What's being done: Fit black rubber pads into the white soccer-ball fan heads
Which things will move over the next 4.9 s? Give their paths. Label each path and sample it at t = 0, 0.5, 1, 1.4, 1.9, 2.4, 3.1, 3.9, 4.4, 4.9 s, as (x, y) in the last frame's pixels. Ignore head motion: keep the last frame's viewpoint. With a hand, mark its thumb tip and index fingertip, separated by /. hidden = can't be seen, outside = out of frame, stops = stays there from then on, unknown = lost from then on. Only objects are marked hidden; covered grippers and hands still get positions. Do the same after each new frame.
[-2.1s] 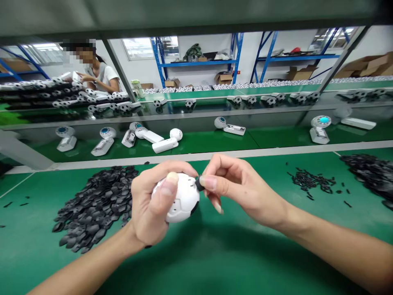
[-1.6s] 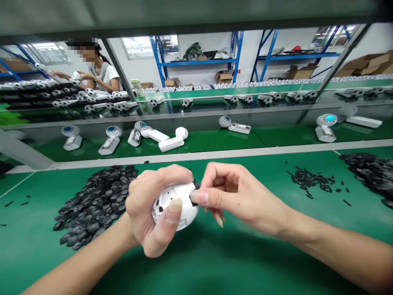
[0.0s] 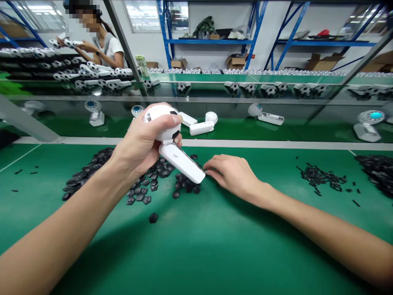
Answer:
white soccer-ball fan: (171, 139) (168, 135) (173, 144) (197, 170) (195, 175) (195, 171) (147, 86) (201, 122) (198, 128) (188, 125)
black rubber pad: hidden hidden (208, 160) (214, 144) (212, 146) (212, 145) (228, 126) (205, 151) (200, 157) hidden
left hand: (190, 118)/(173, 114) (185, 117)/(165, 108) (189, 117)/(175, 119) (217, 145)/(207, 147) (212, 159)/(195, 172) (207, 161)/(193, 170) (159, 104)/(147, 70) (199, 134)/(207, 139) (219, 158)/(205, 147) (204, 138)/(193, 137)
right hand: (209, 171)/(204, 172) (206, 172)/(208, 175) (210, 160)/(208, 163) (216, 146)/(207, 142) (212, 148)/(212, 149) (214, 144)/(209, 144) (223, 127)/(223, 118) (203, 152)/(211, 160) (204, 160)/(205, 166) (209, 153)/(201, 152)

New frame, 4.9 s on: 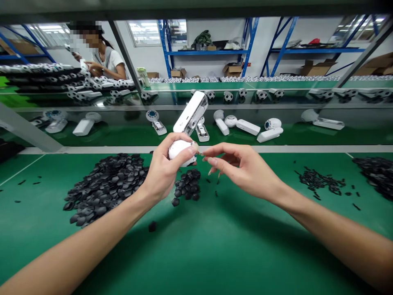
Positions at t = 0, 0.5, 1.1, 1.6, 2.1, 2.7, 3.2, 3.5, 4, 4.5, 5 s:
white soccer-ball fan: (186, 134) (187, 127) (190, 130) (183, 128) (185, 129) (195, 138) (194, 136) (194, 136) (205, 146) (209, 158) (217, 167)
black rubber pad: hidden hidden (195, 192) (198, 165) (202, 157) (199, 167) (201, 163) (202, 160) (199, 168) (196, 164) (193, 160)
left hand: (201, 146)/(191, 145) (205, 148)/(196, 137) (191, 135)/(180, 110) (187, 138)/(189, 135) (193, 145)/(188, 126) (203, 149)/(187, 133) (199, 147)/(187, 131) (188, 140)/(186, 131) (198, 155)/(193, 137) (209, 172)/(200, 148) (215, 186)/(221, 161)
right hand: (207, 160)/(200, 159) (203, 180)/(197, 180) (196, 191)/(196, 191) (200, 170)/(195, 171) (199, 159)/(200, 158) (193, 177)/(204, 169) (194, 171)/(207, 167) (195, 164)/(210, 167) (192, 169)/(209, 173) (189, 189)/(191, 170) (189, 200)/(195, 190)

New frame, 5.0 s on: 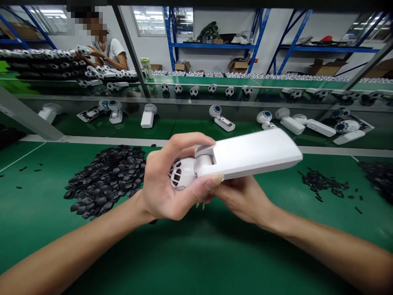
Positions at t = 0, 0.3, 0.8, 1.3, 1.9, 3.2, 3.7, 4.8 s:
white soccer-ball fan: (224, 162) (204, 125) (208, 128) stops
white soccer-ball fan: (149, 115) (149, 115) (163, 112) (153, 98) (114, 122) (210, 155) (210, 154) (214, 155)
black rubber pad: hidden hidden hidden (194, 158) (188, 160) (217, 143) (209, 150) (209, 149)
left hand: (221, 182)/(230, 155) (204, 117)/(198, 118) (174, 110)/(165, 103) (166, 95)/(159, 95) (153, 114)/(148, 115) (210, 136)/(205, 138) (206, 136)/(206, 143) (218, 148)/(206, 141)
right hand: (193, 195)/(198, 185) (192, 154)/(209, 149) (208, 152)/(217, 152) (198, 160)/(195, 158) (189, 160)/(194, 161) (212, 140)/(219, 146) (204, 148)/(215, 153) (203, 160)/(213, 159)

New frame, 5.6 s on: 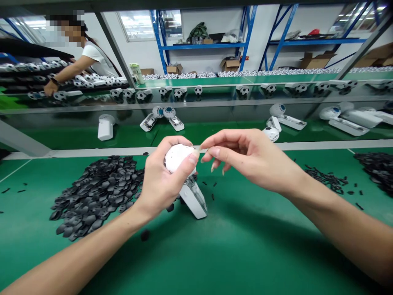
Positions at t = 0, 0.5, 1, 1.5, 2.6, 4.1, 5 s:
white soccer-ball fan: (187, 177) (191, 180) (192, 181) (176, 172) (156, 171) (181, 185) (181, 186)
black rubber pad: (196, 167) (197, 169) (198, 172) (176, 152) hidden hidden hidden
black rubber pad: hidden hidden hidden hidden (194, 195) (188, 183) (190, 182)
left hand: (205, 152)/(191, 150) (211, 166)/(201, 153) (215, 172)/(206, 155) (198, 153)/(188, 142) (166, 131)/(166, 138) (199, 149)/(189, 155) (197, 156)/(189, 159)
right hand: (207, 150)/(200, 153) (184, 202)/(177, 135) (184, 204)/(176, 143) (193, 156)/(192, 139) (200, 197)/(202, 201) (190, 183)/(194, 190) (192, 179)/(197, 186)

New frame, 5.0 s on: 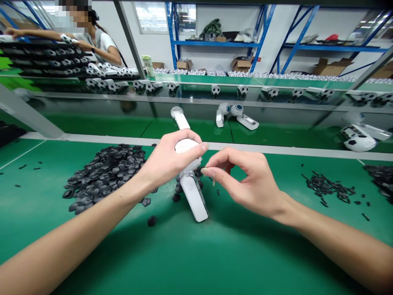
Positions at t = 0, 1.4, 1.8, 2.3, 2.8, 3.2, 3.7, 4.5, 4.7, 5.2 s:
white soccer-ball fan: (191, 175) (199, 187) (203, 196) (201, 194) (196, 198) (196, 193) (199, 203) (150, 150) (152, 157) (203, 183)
black rubber pad: (202, 171) (200, 172) (200, 169) (201, 172) (201, 179) (200, 178) (200, 183) (156, 148) (160, 155) hidden
left hand: (209, 148)/(201, 151) (206, 135)/(197, 152) (212, 141)/(199, 156) (212, 146)/(202, 160) (208, 153)/(200, 167) (211, 151)/(205, 162) (216, 149)/(207, 167) (172, 106)/(170, 121) (172, 108)/(172, 124) (229, 180)/(217, 192)
right hand: (204, 169)/(208, 176) (202, 171)/(207, 178) (202, 168)/(207, 175) (195, 178)/(207, 182) (191, 187)/(211, 182) (189, 182)/(213, 179) (191, 181)/(219, 181) (204, 184)/(202, 184) (200, 186)/(202, 186) (217, 159)/(210, 158)

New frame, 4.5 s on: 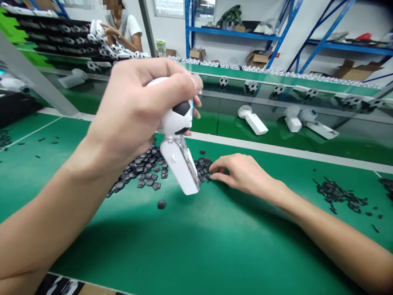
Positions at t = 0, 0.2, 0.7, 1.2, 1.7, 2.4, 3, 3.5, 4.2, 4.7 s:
white soccer-ball fan: (176, 133) (176, 140) (223, 172) (208, 170) (201, 158) (216, 164) (226, 187) (216, 168) (183, 129) (199, 154)
black rubber pad: (182, 131) (185, 138) hidden hidden hidden hidden hidden hidden hidden hidden
black rubber pad: (211, 173) (207, 176) (214, 168) (224, 156) (244, 133) (230, 161) hidden hidden hidden hidden
left hand: (205, 88)/(200, 104) (204, 90)/(203, 108) (251, 172)/(238, 182) (245, 148)/(230, 154) (213, 116)/(217, 140) (207, 156)/(232, 151) (242, 177)/(256, 199) (244, 132)/(235, 164) (188, 80)/(199, 108) (221, 109)/(218, 134)
right hand: (212, 176)/(210, 176) (208, 178)/(210, 178) (229, 152)/(222, 151) (224, 156)/(216, 159) (243, 125)/(240, 141) (223, 170)/(235, 171) (238, 224)/(241, 174) (218, 168)/(237, 166) (202, 183)/(200, 182) (217, 177)/(210, 183)

